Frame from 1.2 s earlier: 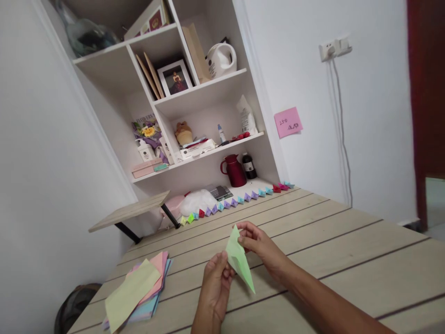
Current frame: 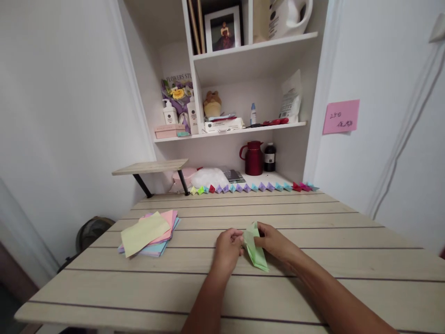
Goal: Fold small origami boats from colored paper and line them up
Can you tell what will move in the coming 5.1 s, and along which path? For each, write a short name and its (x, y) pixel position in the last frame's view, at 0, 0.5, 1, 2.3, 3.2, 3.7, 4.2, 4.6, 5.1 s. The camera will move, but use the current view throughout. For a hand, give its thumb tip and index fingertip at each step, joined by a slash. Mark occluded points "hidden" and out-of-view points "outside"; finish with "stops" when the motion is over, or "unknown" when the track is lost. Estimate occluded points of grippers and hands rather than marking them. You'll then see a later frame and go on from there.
light green folded paper: (255, 248) (255, 258) (257, 263) (260, 269) (264, 267) (262, 267) (262, 268) (265, 275) (265, 273)
left hand: (245, 239)/(246, 237) (236, 239)/(241, 234) (239, 255)/(254, 255) (237, 260)/(251, 268) (246, 269)/(262, 266) (246, 269)/(263, 268) (245, 283)/(259, 275) (255, 257)/(251, 245) (257, 270)/(253, 264)
right hand: (252, 242)/(251, 240) (254, 249)/(254, 244) (259, 255)/(250, 247) (264, 254)/(269, 262) (274, 243)/(278, 250) (265, 255)/(268, 259) (264, 256)/(264, 252) (263, 258)/(265, 254) (263, 259)/(266, 257)

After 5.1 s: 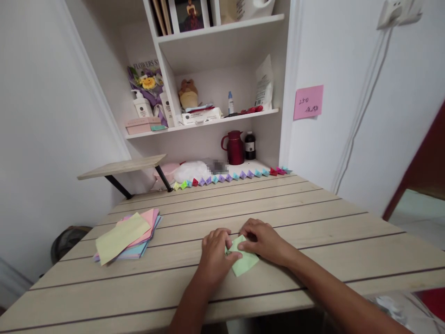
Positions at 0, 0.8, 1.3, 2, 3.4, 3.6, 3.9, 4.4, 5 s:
light green folded paper: (243, 257) (228, 229) (236, 234) (236, 244) (241, 244) (241, 244) (239, 244) (235, 239) (233, 233)
left hand: (236, 256)/(232, 251) (228, 228)/(223, 232) (228, 239)/(229, 236) (229, 255)/(237, 246) (232, 244)/(239, 245) (237, 252)/(241, 246) (233, 245)/(238, 246) (232, 240)/(235, 245) (221, 227)/(219, 221)
right hand: (241, 245)/(244, 242) (234, 243)/(236, 236) (250, 235)/(242, 235) (253, 247)/(242, 250) (248, 240)/(237, 242) (245, 242)/(237, 242) (245, 249)/(238, 242) (238, 245)/(238, 246) (237, 233)/(241, 239)

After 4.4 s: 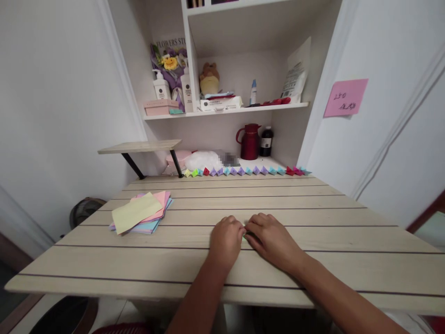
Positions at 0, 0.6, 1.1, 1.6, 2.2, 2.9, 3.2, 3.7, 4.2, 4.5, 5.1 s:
light green folded paper: (245, 229) (244, 223) (249, 213) (242, 224) (249, 226) (248, 234) (250, 235) (257, 242) (263, 244) (263, 246) (264, 249)
left hand: (242, 229)/(245, 235) (233, 215)/(230, 209) (241, 224)/(249, 225) (239, 226)/(241, 233) (238, 234)/(240, 238) (234, 236)/(239, 237) (236, 235)/(241, 232) (244, 240)/(249, 244) (248, 240)/(251, 246) (251, 247)/(257, 248) (259, 260)/(267, 254)
right hand: (248, 235)/(247, 236) (249, 224)/(251, 230) (253, 217)/(255, 222) (251, 227)/(249, 231) (259, 231)/(253, 226) (263, 234)/(254, 229) (262, 233)/(256, 232) (271, 242)/(261, 237) (272, 231)/(270, 236) (271, 238)/(263, 240) (281, 258)/(266, 253)

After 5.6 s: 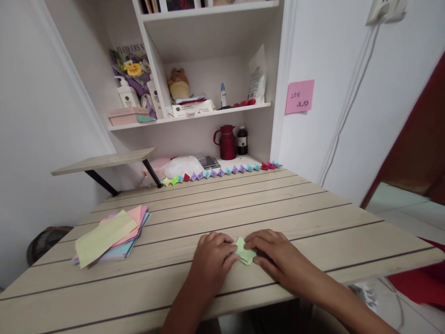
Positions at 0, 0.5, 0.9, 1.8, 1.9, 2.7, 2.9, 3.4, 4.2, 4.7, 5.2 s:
light green folded paper: (245, 250) (242, 243) (245, 248) (246, 248) (245, 251) (245, 251) (247, 253) (245, 257) (261, 300) (236, 275) (236, 269)
left hand: (238, 257)/(241, 254) (234, 246)/(238, 253) (235, 248)/(239, 254) (236, 249)/(244, 246) (235, 249)/(244, 245) (236, 251)/(236, 241) (236, 251)/(235, 242) (235, 250)/(237, 242) (257, 310)/(261, 292) (235, 275)/(240, 299) (213, 305)/(226, 292)
right hand: (258, 259)/(246, 252) (246, 239)/(243, 243) (250, 244)/(249, 249) (252, 239)/(246, 238) (249, 246)/(242, 243) (248, 244)/(241, 239) (248, 245)/(247, 243) (249, 250)/(250, 247) (275, 300)/(252, 284) (243, 273)/(249, 284) (237, 258)/(239, 259)

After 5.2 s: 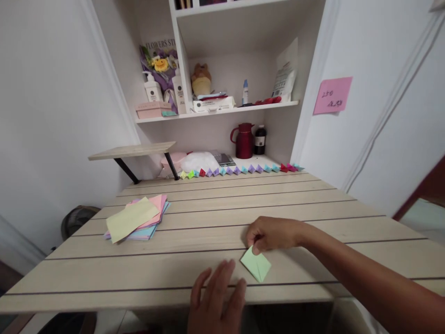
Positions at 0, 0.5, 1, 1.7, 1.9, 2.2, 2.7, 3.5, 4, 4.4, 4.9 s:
light green folded paper: (256, 263) (255, 263) (255, 263) (260, 287) (261, 284) (259, 278) (260, 276) (256, 274) (272, 304) (240, 212) (235, 197)
left hand: (234, 292)/(248, 283) (251, 299)/(256, 274) (247, 280)/(253, 267) (259, 305)/(258, 294) (254, 301)/(257, 294) (246, 277)/(248, 284) (247, 269)/(246, 269) (260, 304)/(262, 282) (257, 305)/(263, 313) (241, 213)/(239, 219) (236, 202)/(235, 206)
right hand: (257, 253)/(259, 254) (257, 246)/(249, 236) (269, 277)/(252, 266) (276, 308)/(265, 289) (273, 298)/(266, 290) (272, 278)/(266, 282) (270, 275)/(258, 268) (278, 312)/(260, 284) (274, 303)/(274, 312) (241, 201)/(241, 214) (233, 203)/(234, 206)

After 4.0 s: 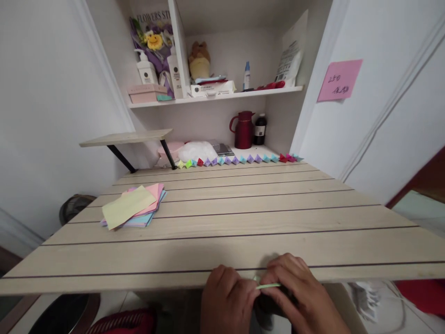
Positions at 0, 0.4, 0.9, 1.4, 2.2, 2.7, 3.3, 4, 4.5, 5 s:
light green folded paper: (264, 285) (236, 199) (232, 185) (231, 185) (231, 190) (233, 191) (241, 189) (238, 190) (236, 194) (234, 193)
left hand: (250, 286)/(256, 292) (237, 201)/(235, 206) (233, 190)/(232, 194) (232, 190)/(231, 195) (220, 182)/(225, 181) (225, 183)/(230, 182) (235, 188)/(236, 185) (236, 185)/(239, 185) (241, 191)/(241, 186) (237, 193)/(237, 195)
right hand: (266, 284)/(266, 292) (238, 189)/(237, 201) (230, 191)/(231, 194) (234, 185)/(234, 192) (234, 188)/(237, 196) (234, 191)/(237, 198) (236, 188)/(235, 194) (237, 184)/(240, 197) (236, 186)/(242, 198) (240, 182)/(240, 191)

